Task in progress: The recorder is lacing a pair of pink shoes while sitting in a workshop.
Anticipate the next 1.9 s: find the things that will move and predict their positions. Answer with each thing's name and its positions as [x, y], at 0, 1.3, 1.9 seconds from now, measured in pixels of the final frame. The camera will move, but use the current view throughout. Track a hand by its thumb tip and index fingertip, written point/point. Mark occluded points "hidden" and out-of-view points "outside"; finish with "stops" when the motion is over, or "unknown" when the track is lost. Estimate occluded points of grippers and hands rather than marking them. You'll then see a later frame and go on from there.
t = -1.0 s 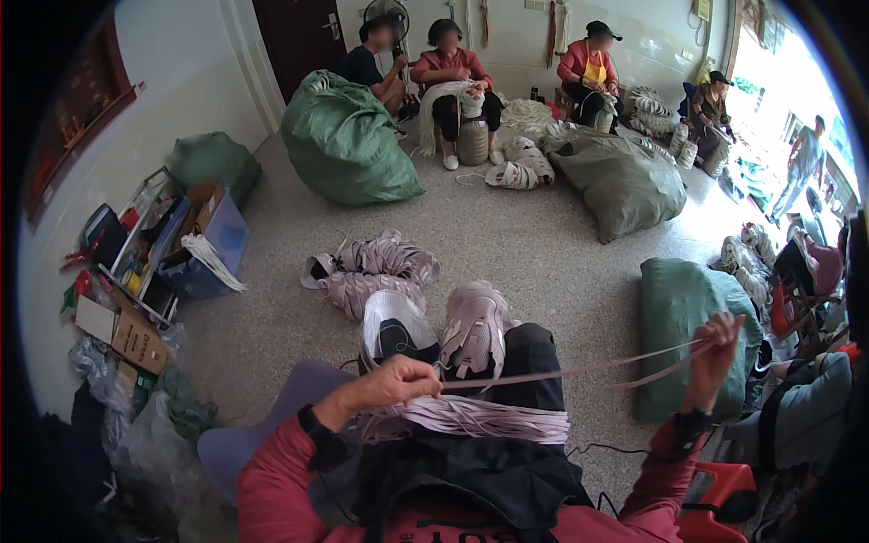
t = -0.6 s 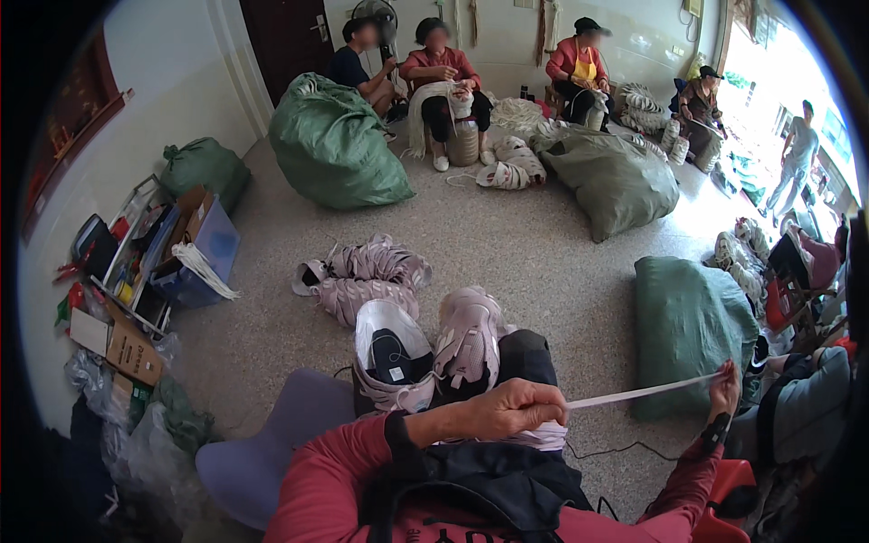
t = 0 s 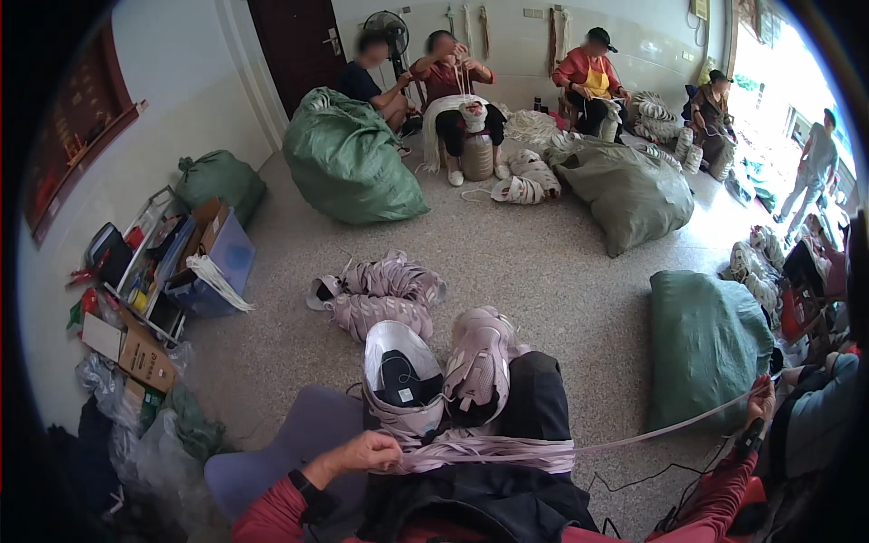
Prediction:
pink shoelace: [597, 447] [512, 415] [519, 410]
left hand: [400, 453]/[401, 461] [505, 382]/[498, 369] [507, 385]/[500, 374]
right hand: [771, 370]/[767, 365] [525, 378]/[521, 374] [525, 370]/[524, 365]

